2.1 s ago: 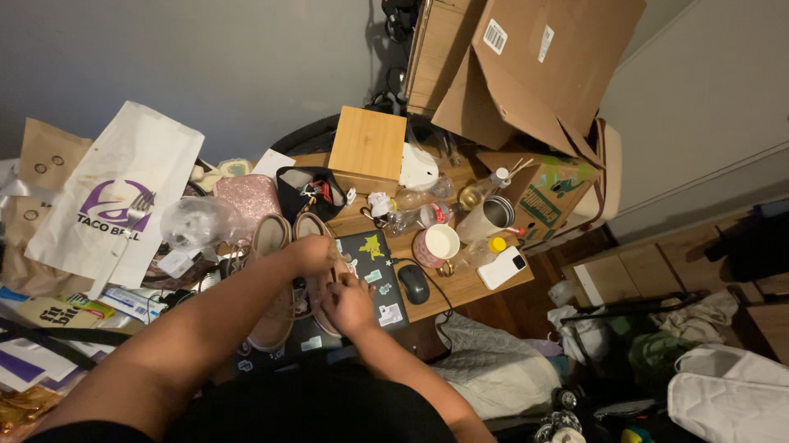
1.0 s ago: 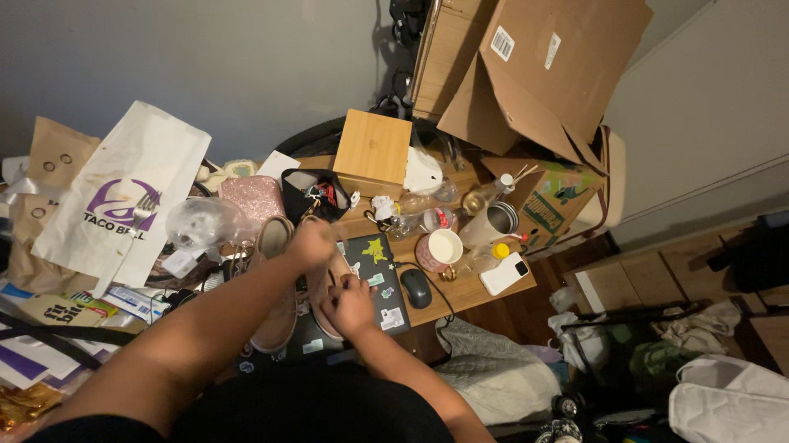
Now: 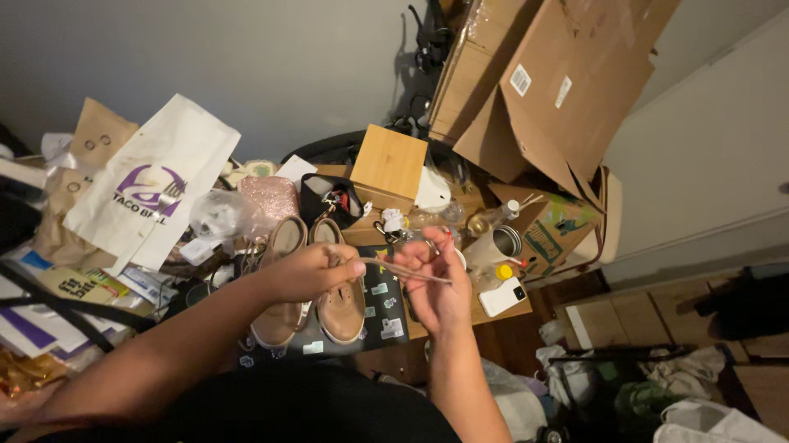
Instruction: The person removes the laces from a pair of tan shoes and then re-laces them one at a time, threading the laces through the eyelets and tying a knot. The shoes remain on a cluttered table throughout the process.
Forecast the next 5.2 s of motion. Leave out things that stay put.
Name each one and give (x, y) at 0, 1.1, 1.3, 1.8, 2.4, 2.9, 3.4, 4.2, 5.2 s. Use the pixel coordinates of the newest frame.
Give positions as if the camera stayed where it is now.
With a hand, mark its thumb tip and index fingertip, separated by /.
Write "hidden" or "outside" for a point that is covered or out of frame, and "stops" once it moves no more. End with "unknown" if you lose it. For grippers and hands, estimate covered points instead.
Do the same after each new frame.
tan shoelace: (397, 268) (443, 309) (357, 291) (327, 313) (319, 291) (321, 262) (414, 261) (394, 264) (362, 261)
left hand: (361, 269)/(345, 285) (98, 208)/(135, 215) (22, 201)/(55, 198) outside (318, 275)/(313, 285) (312, 272)/(304, 283) (238, 303)/(237, 299) (186, 299)/(193, 302) (174, 275)/(207, 267)
right hand: (450, 243)/(429, 232) (617, 269)/(601, 280) (666, 302)/(645, 305) (681, 321)/(668, 315) (339, 283)/(339, 250) (372, 231)/(366, 235) (624, 205)/(598, 217) (610, 229)/(594, 237) (550, 223)/(549, 226)

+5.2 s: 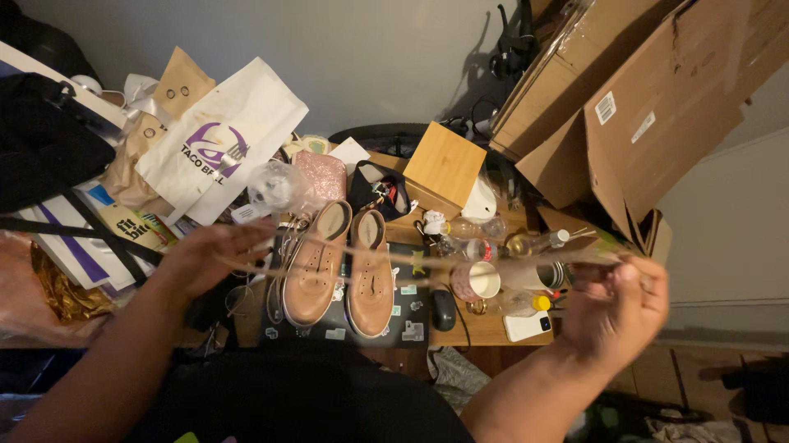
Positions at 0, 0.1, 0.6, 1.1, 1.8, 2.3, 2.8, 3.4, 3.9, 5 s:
tan shoelace: (419, 261) (408, 245) (367, 250) (367, 263) (374, 253) (368, 262) (370, 259) (466, 250) (410, 297) (399, 277)
tan shoelace: (279, 277) (279, 277) (279, 277) (279, 277) (279, 277) (279, 277) (279, 277) (279, 277) (279, 277) (282, 238)
left hand: (231, 231)/(260, 230) (201, 209)/(232, 213) (150, 192)/(161, 200) (350, 272)/(368, 225) (334, 281)/(337, 283) (294, 291)/(282, 307) (292, 282)/(280, 297) (311, 302)/(312, 301) (271, 272)/(268, 264) (291, 257)/(285, 251)
right hand: (629, 269)/(626, 272) (609, 263)/(609, 267) (540, 269)/(543, 268) (382, 268)/(386, 237) (425, 237)/(425, 236) (446, 241)/(445, 243) (447, 240)/(446, 241) (491, 235)/(492, 231) (439, 307)/(435, 312) (399, 285)/(401, 283)

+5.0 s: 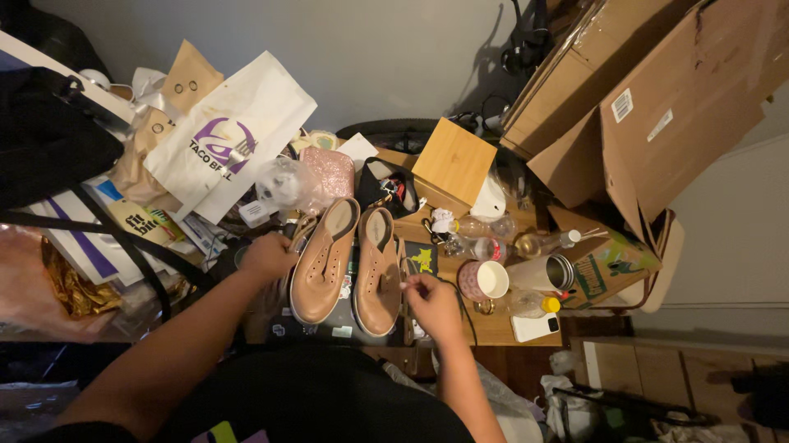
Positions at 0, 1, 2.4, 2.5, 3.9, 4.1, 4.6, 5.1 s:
tan shoelace: (293, 244) (396, 241) (395, 290) (399, 290) (403, 295) stops
left hand: (298, 256)/(291, 250) (335, 255)/(338, 253) (326, 283)/(321, 281) (329, 283)/(321, 282) (328, 279)/(322, 279) (326, 280)/(325, 279) (323, 280)/(327, 281) (323, 282)/(321, 288)
right hand: (406, 286)/(409, 284) (450, 262)/(445, 247) (354, 289)/(344, 276) (350, 289)/(337, 277) (334, 286)/(337, 285) (337, 282)/(339, 283) (343, 283)/(343, 286) (340, 288)/(342, 290)

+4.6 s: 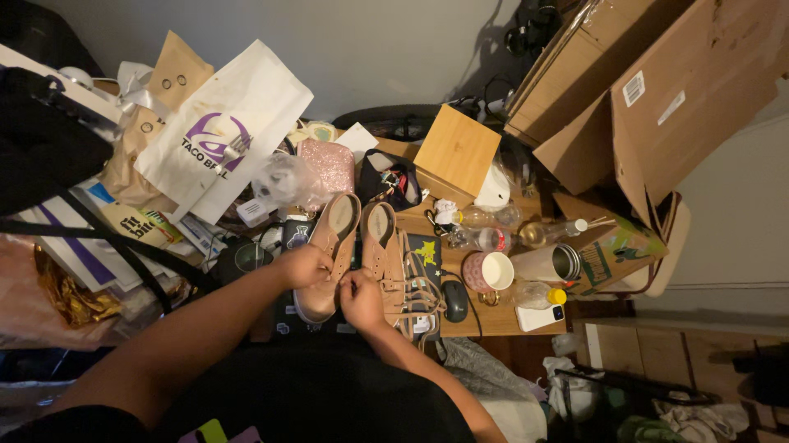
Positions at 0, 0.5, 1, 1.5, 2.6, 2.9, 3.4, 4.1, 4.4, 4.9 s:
left hand: (324, 277)/(329, 277) (324, 278)/(322, 285) (321, 283)/(320, 278) (325, 271)/(329, 270) (324, 279)/(322, 274) (311, 267)/(311, 265) (314, 265)/(312, 264) (320, 271)/(309, 267) (307, 266)/(296, 268) (306, 265)/(298, 266)
right hand: (345, 280)/(344, 283) (341, 285)/(344, 288) (332, 293)/(321, 273) (337, 286)/(326, 266) (334, 289)/(334, 274) (326, 278)/(327, 272) (325, 274)/(325, 272) (329, 274)/(327, 272) (318, 276)/(316, 273) (316, 279)/(311, 277)

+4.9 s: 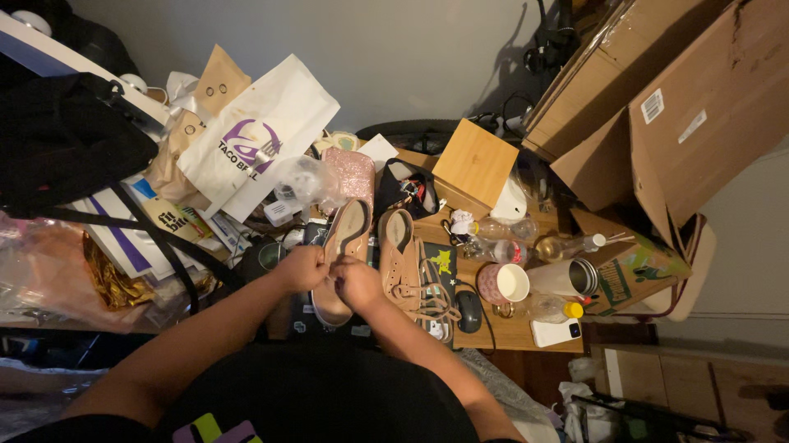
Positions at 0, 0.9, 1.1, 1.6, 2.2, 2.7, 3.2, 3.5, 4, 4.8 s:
tan shoelace: (419, 299) (420, 300) (420, 299) (409, 303) (403, 305) (401, 306) (399, 305) (382, 299) (356, 301) (356, 297)
tan leather shoe with white sole: (341, 263) (340, 260) (340, 260) (342, 262) (347, 264) (347, 265) (346, 263) (345, 264) (343, 265) (337, 282)
left hand: (326, 266)/(319, 267) (324, 265)/(317, 265) (325, 264)/(318, 264) (325, 283)/(321, 280) (326, 287)/(328, 283) (330, 284)/(319, 281) (316, 287)/(317, 284) (294, 284)/(302, 277) (234, 313)/(247, 288) (351, 250)/(343, 234)
right hand: (336, 280)/(332, 277) (335, 277)/(331, 275) (336, 277)/(332, 270) (334, 288)/(339, 273) (330, 325)/(329, 296) (328, 329)/(327, 298) (326, 328)/(325, 293) (325, 328)/(326, 297) (326, 326)/(327, 297) (422, 309)/(422, 300)

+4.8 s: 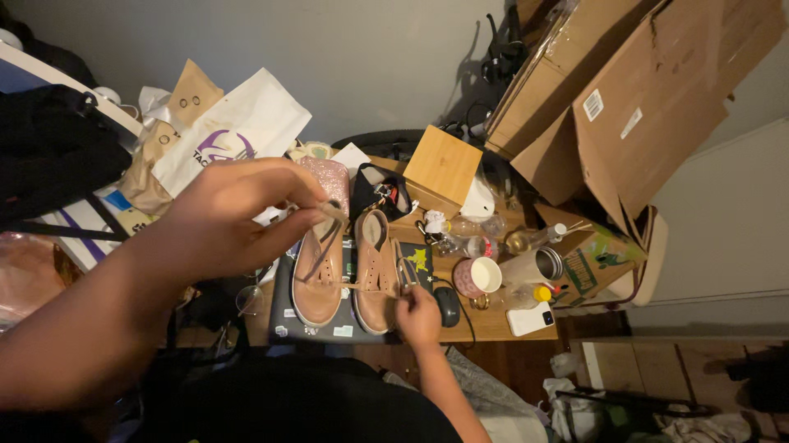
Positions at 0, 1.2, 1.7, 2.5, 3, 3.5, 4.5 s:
tan shoelace: (335, 283) (352, 258) (347, 245) (359, 261) (383, 253) (386, 228) (385, 221)
left hand: (323, 219)/(315, 206) (392, 174)/(384, 159) (374, 180)/(353, 145) (308, 312)/(314, 266) (309, 311)/(316, 265) (317, 296)/(310, 264) (440, 151)/(440, 148)
right hand: (401, 298)/(400, 290) (418, 194)/(419, 176) (386, 185)/(388, 185) (402, 194)/(392, 196) (517, 192)/(492, 185) (476, 157)/(471, 157) (453, 149)/(454, 143)

